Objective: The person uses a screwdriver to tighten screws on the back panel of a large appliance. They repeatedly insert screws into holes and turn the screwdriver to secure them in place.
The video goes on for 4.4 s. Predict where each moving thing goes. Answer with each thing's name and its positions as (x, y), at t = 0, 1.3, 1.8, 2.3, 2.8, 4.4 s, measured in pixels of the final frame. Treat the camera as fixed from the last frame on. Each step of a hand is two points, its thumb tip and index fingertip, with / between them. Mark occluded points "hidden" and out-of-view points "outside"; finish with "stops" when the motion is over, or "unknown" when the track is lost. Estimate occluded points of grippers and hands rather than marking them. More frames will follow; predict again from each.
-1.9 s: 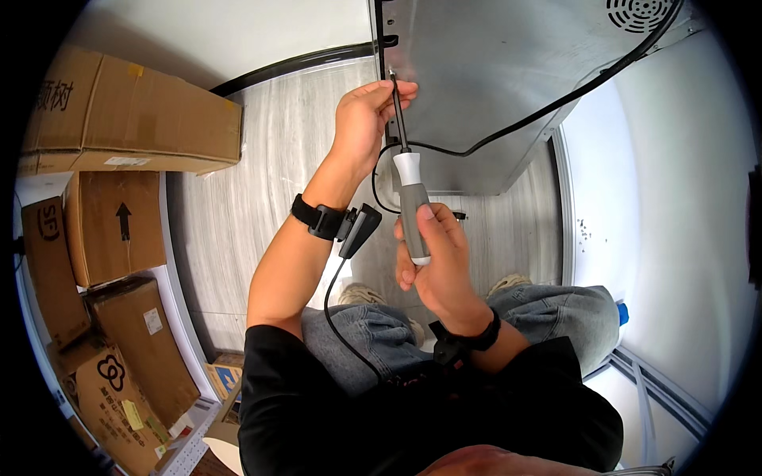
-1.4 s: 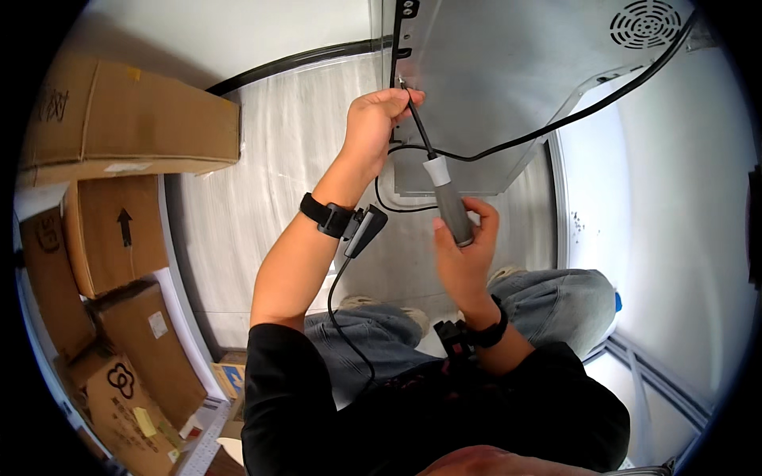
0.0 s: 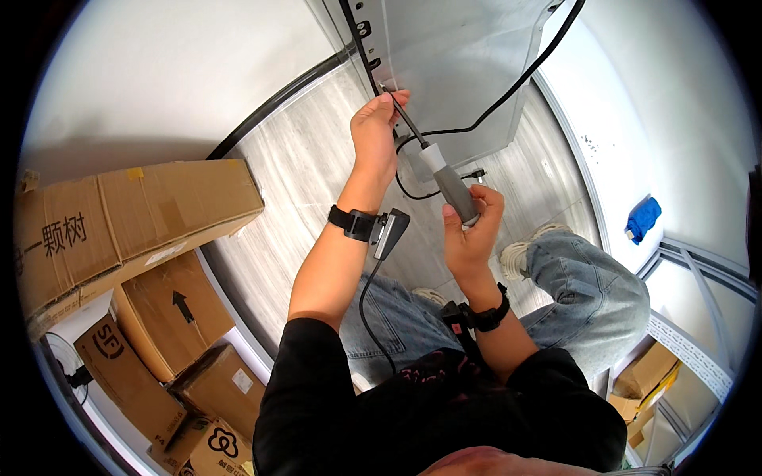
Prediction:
gray and white screwdriver: (433, 158) (434, 151) (425, 156) (430, 153) (423, 157) (462, 162)
left hand: (384, 95)/(405, 96) (387, 92)/(400, 99) (388, 94)/(404, 112) (393, 94)/(407, 112) (390, 91)/(403, 107) (403, 110)/(425, 116)
right hand: (460, 203)/(468, 191) (462, 187)/(473, 173) (445, 194)/(458, 180) (456, 188)/(467, 171) (435, 195)/(461, 175) (493, 191)/(491, 190)

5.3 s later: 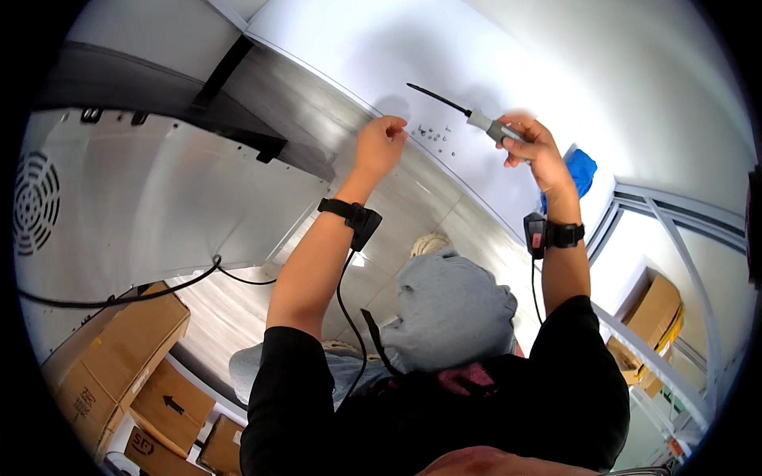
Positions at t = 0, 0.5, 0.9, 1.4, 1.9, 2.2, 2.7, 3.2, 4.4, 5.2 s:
gray and white screwdriver: (480, 120) (472, 117) (450, 120) (332, 119) (243, 183) (138, 305) (144, 360) (142, 363) (131, 370) (136, 362)
small metal screw: hidden (409, 134) (375, 112) (208, 153) (126, 240) (86, 347) (91, 298) (85, 299) (86, 297) (84, 309)
left hand: (405, 131)/(402, 123) (411, 138)/(409, 128) (372, 115)/(377, 114) (199, 161)/(208, 151) (120, 248)/(127, 232) (85, 353)/(85, 339) (93, 304)/(94, 293) (86, 308)/(88, 292) (87, 305)/(90, 290) (89, 312)/(97, 314)
right hand: (504, 140)/(500, 124) (492, 137)/(488, 123) (477, 141)/(470, 118) (376, 131)/(359, 101) (322, 207)/(261, 157) (207, 394)/(106, 346) (204, 387)/(182, 413) (195, 392)/(173, 417) (179, 396)/(160, 414) (176, 403)/(169, 387)

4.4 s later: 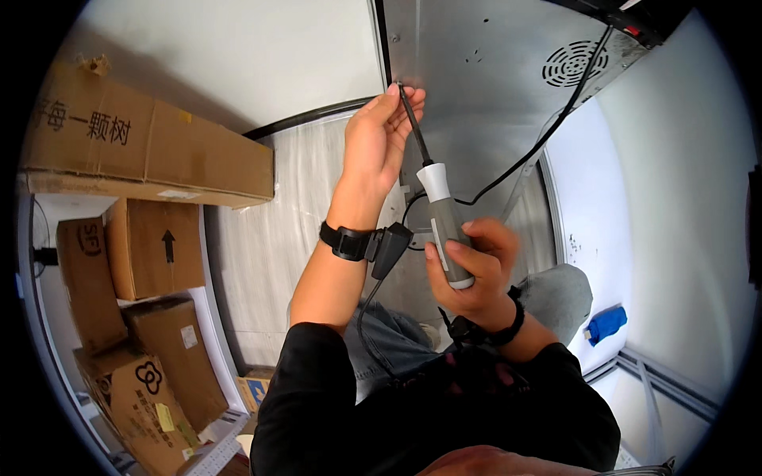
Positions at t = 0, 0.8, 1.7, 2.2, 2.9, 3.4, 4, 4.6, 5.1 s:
gray and white screwdriver: (435, 182) (436, 184) (428, 180) (426, 179) (418, 182) (427, 180) (538, 229) (613, 259) (599, 276)
small metal screw: (399, 84) (418, 94) (411, 88) (411, 84) (412, 84) (409, 85) hidden hidden hidden
left hand: (391, 88)/(410, 89) (415, 99)/(432, 114) (415, 104)/(426, 116) (416, 106)/(427, 118) (410, 110)/(425, 120) (412, 107)/(419, 120) (484, 167)/(491, 175) (562, 246)/(559, 245) (562, 234)/(561, 229)
right hand: (430, 247)/(454, 243) (432, 250)/(474, 232) (420, 247)/(462, 229) (419, 245)/(455, 227) (403, 248)/(437, 215) (445, 239)/(449, 213) (568, 278)/(574, 251) (621, 282)/(621, 274) (599, 297)/(600, 291)

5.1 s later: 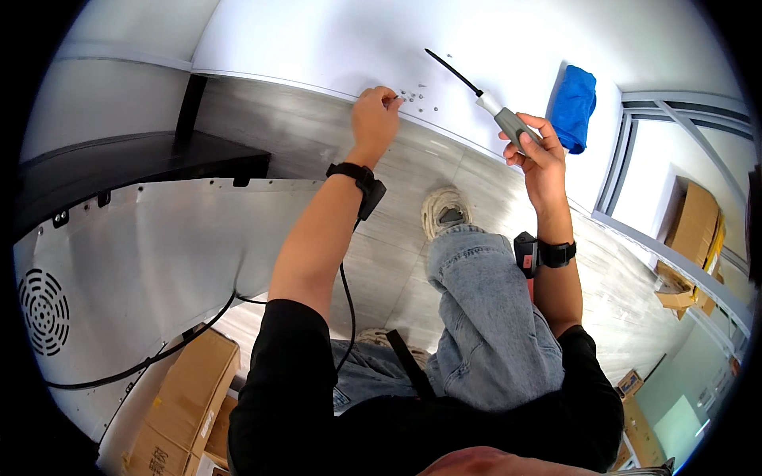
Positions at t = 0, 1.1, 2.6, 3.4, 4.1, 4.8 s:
gray and white screwdriver: (491, 104) (414, 149) (208, 393) (200, 385) stops
small metal screw: (396, 98) (305, 143) (161, 356) (147, 344) (143, 367) (144, 361)
left hand: (398, 101)/(392, 97) (289, 143)/(301, 139) (160, 360)/(162, 351) (152, 350)/(151, 342) (160, 360)/(168, 355) (161, 367)/(174, 363)
right hand: (522, 132)/(517, 117) (465, 170)/(457, 144) (248, 411)/(227, 404) (242, 405)/(219, 398) (241, 411)/(222, 393) (235, 406)/(232, 383)

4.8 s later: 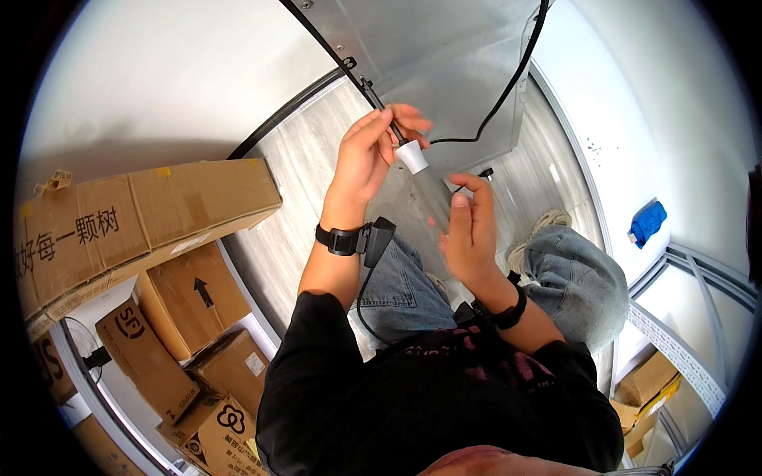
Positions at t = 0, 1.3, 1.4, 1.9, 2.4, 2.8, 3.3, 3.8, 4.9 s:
gray and white screwdriver: (412, 157) (410, 154) (403, 156) (408, 153) (515, 142) (645, 154) (623, 182) (623, 182) (611, 162)
left hand: (384, 101)/(409, 115) (372, 102)/(389, 106) (371, 102)/(387, 104) (373, 103)/(388, 103) (446, 108)/(457, 110) (594, 138)/(592, 137) (585, 136)/(578, 133) (577, 141)/(572, 136) (568, 96)/(575, 102)
right hand: (443, 201)/(452, 182) (434, 197)/(442, 182) (432, 196)/(433, 183) (430, 209)/(435, 184) (554, 171)/(551, 148) (664, 175)/(658, 165) (628, 199)/(627, 196) (629, 200)/(629, 196) (621, 184)/(626, 173)

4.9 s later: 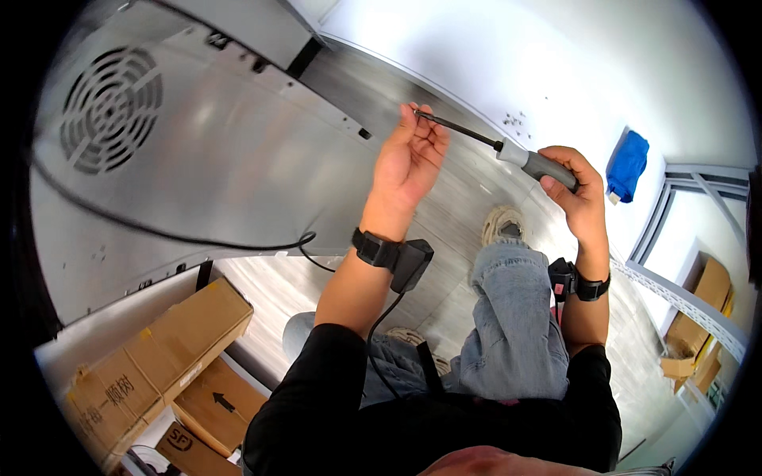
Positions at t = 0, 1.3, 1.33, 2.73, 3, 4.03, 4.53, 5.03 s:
gray and white screwdriver: (513, 154) (361, 98) (362, 99) (357, 97) (354, 94) (349, 89) (351, 90) (348, 84)
small metal screw: (416, 111) (275, 56) (274, 55) (270, 53) (268, 52) (246, 59) (258, 57) (250, 59)
left hand: (399, 108)/(412, 110) (271, 64)/(287, 55) (271, 61)/(285, 52) (270, 61)/(280, 54) (268, 62)/(278, 55) (284, 59)/(305, 52) (286, 56)/(310, 55) (289, 55)/(315, 57)
right hand: (542, 177)/(543, 155) (417, 155)/(432, 120) (415, 155)/(431, 120) (404, 147)/(420, 118) (408, 148)/(434, 102) (403, 142)/(443, 100) (405, 132)/(446, 98) (407, 130)/(440, 101)

